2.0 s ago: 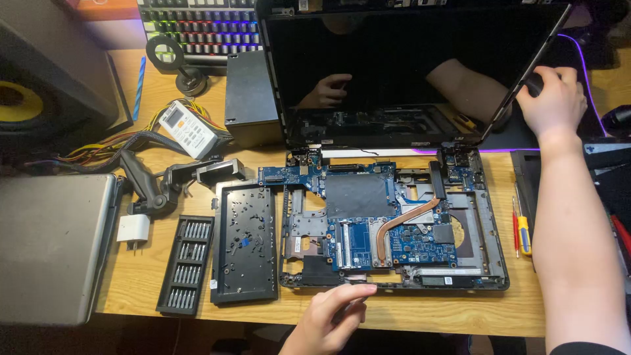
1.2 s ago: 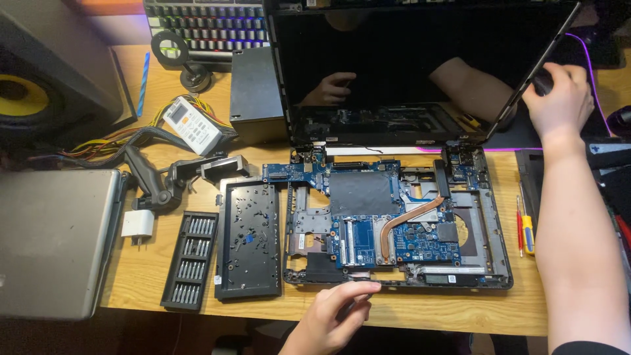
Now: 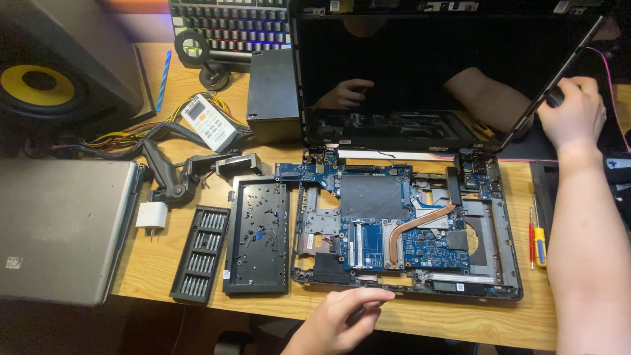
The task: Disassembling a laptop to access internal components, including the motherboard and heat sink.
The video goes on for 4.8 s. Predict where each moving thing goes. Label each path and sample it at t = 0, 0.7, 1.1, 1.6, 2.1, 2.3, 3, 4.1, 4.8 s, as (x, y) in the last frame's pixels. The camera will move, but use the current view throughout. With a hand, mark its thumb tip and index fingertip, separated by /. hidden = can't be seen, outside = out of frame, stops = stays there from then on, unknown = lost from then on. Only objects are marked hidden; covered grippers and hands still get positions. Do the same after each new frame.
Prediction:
silver precision screwdriver: (355, 315) (352, 310) (378, 328) (437, 262) (420, 232) (421, 228) (414, 223) (393, 224) (424, 251)
black computer mouse with green logo: (556, 97) (541, 136) (541, 136) (541, 136) (541, 136) (541, 136) (541, 136) hidden hidden
left hand: (375, 317)/(388, 295) (366, 312)/(378, 290) (367, 312)/(356, 294) (387, 292)/(379, 260) (418, 299)/(389, 249) (416, 294)/(390, 249) (417, 293)/(393, 250) (415, 290)/(393, 250) (409, 289)/(394, 278)
right hand: (548, 106)/(557, 95) (559, 107)/(584, 76) (547, 206)/(536, 219) (437, 277)/(425, 253) (419, 235)/(414, 221) (420, 235)/(416, 221) (410, 232)/(411, 219) (394, 231)/(403, 222) (421, 259)/(427, 248)

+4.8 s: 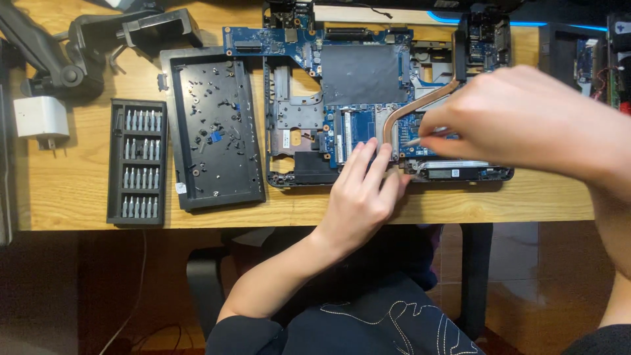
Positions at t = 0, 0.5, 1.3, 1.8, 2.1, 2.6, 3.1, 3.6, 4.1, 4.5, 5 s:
silver precision screwdriver: (432, 136) (414, 153) (403, 156) (403, 157) (405, 157) (397, 158) (397, 157) (430, 152) (454, 149) (469, 146) (486, 123)
left hand: (405, 179)/(389, 169) (397, 171)/(388, 158) (394, 173)/(386, 159) (393, 173)/(387, 159) (394, 174)/(386, 160) (393, 174)/(385, 157) (386, 183)/(381, 161) (384, 181)/(380, 161) (385, 180)/(378, 159) (309, 190)/(302, 175) (173, 174)/(176, 161)
right hand: (431, 146)/(433, 132) (422, 160)/(433, 148) (412, 161)/(439, 153) (424, 162)/(432, 156) (422, 168)/(440, 160) (417, 162)/(433, 156) (409, 164)/(435, 157) (415, 166)/(406, 155) (425, 164)/(419, 157) (476, 154)/(465, 151) (493, 134)/(481, 134)

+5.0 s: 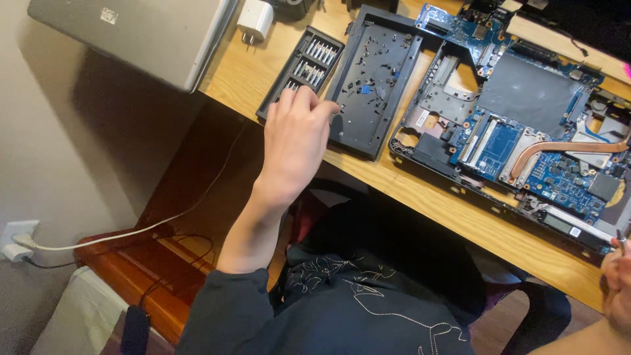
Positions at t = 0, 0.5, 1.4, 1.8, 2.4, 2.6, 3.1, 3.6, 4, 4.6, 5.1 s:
silver precision screwdriver: (621, 242) (613, 233) (591, 242) outside outside outside outside stops
left hand: (327, 119)/(335, 110) (337, 146)/(358, 125) (362, 142)/(361, 135) (364, 141)/(364, 132) (430, 193)/(429, 191) (471, 214)/(467, 210) (469, 216)/(460, 206) (466, 216)/(459, 205) (462, 212)/(458, 203) (464, 210)/(459, 201) (457, 207)/(458, 200)
right hand: (625, 256)/(606, 250) (619, 248)/(602, 246) (606, 255)/(597, 245) outside outside outside outside outside outside outside outside

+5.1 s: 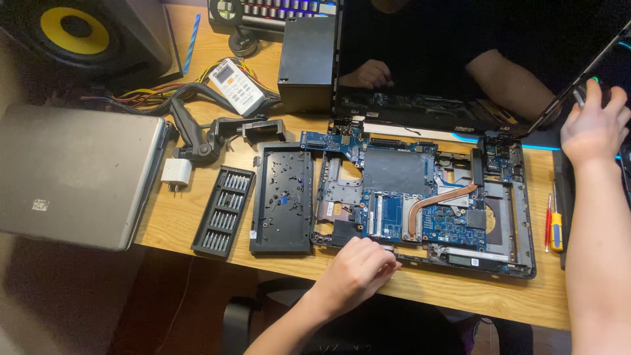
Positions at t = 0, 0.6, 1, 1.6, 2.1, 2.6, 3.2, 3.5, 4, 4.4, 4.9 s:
silver precision screwdriver: (579, 98) (580, 99) (579, 99) (585, 97) outside (449, 290) (450, 297) (457, 307) (467, 292) (465, 289) (464, 282)
black computer mouse with green logo: (594, 92) (595, 94) (595, 93) (599, 94) (605, 115) stops
left hand: (396, 269)/(391, 264) (394, 271)/(392, 267) (402, 275)/(390, 272) (401, 272)/(390, 269) (399, 270)/(396, 265) (411, 291)/(412, 281) (414, 289)/(418, 281) (424, 303)/(425, 293) (428, 282)/(432, 270) (429, 279)/(433, 266) (434, 280)/(436, 251)
right hand: (576, 112)/(591, 91) (578, 115)/(591, 92) (578, 115)/(592, 93) (583, 115)/(596, 93) outside (445, 295)/(428, 272) (443, 306)/(427, 279) (449, 310)/(432, 291) (453, 294)/(442, 273) (457, 292)/(444, 271) (462, 287)/(450, 264)

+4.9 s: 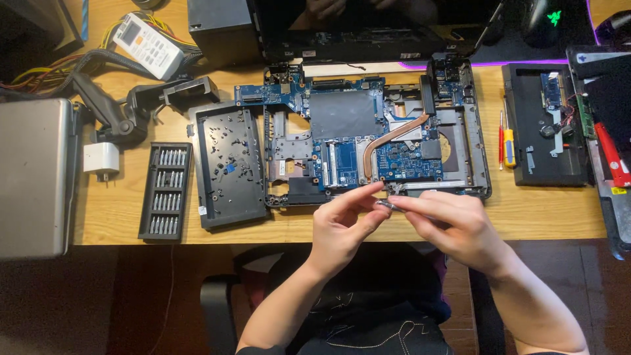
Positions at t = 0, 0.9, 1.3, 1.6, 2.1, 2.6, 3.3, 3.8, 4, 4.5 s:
silver precision screwdriver: (409, 211) (454, 138) (448, 135) (438, 136) (412, 135) (413, 137) (420, 138) (422, 136) (420, 138) (425, 135)
left hand: (381, 216)/(381, 187) (412, 174)/(399, 140) (410, 174)/(399, 142) (410, 173)/(400, 141) (409, 172)/(401, 141) stops
right hand: (409, 216)/(395, 197) (443, 150)/(434, 136) (443, 147)/(434, 134) (437, 147)/(428, 131) (437, 131)/(425, 120) (436, 138)/(420, 124) (434, 132)/(442, 128) (434, 133)/(433, 127) (426, 128)/(443, 126) (430, 136)/(424, 125)

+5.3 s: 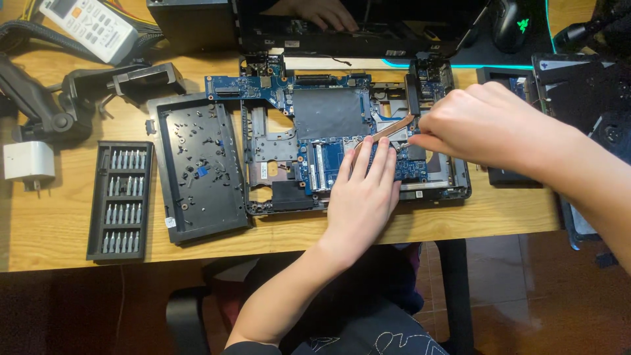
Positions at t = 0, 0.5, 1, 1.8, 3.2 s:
silver precision screwdriver: (407, 142) (442, 129) (450, 125) (423, 140) (459, 162)
left hand: (396, 185)/(390, 147) (392, 177)/(383, 143) (396, 176)/(385, 145) (397, 187)/(387, 151) (243, 233)/(233, 225)
right hand: (418, 146)/(437, 135) (444, 141)/(438, 129) (455, 129)/(447, 121) (420, 147)/(425, 136) (453, 167)/(443, 158)

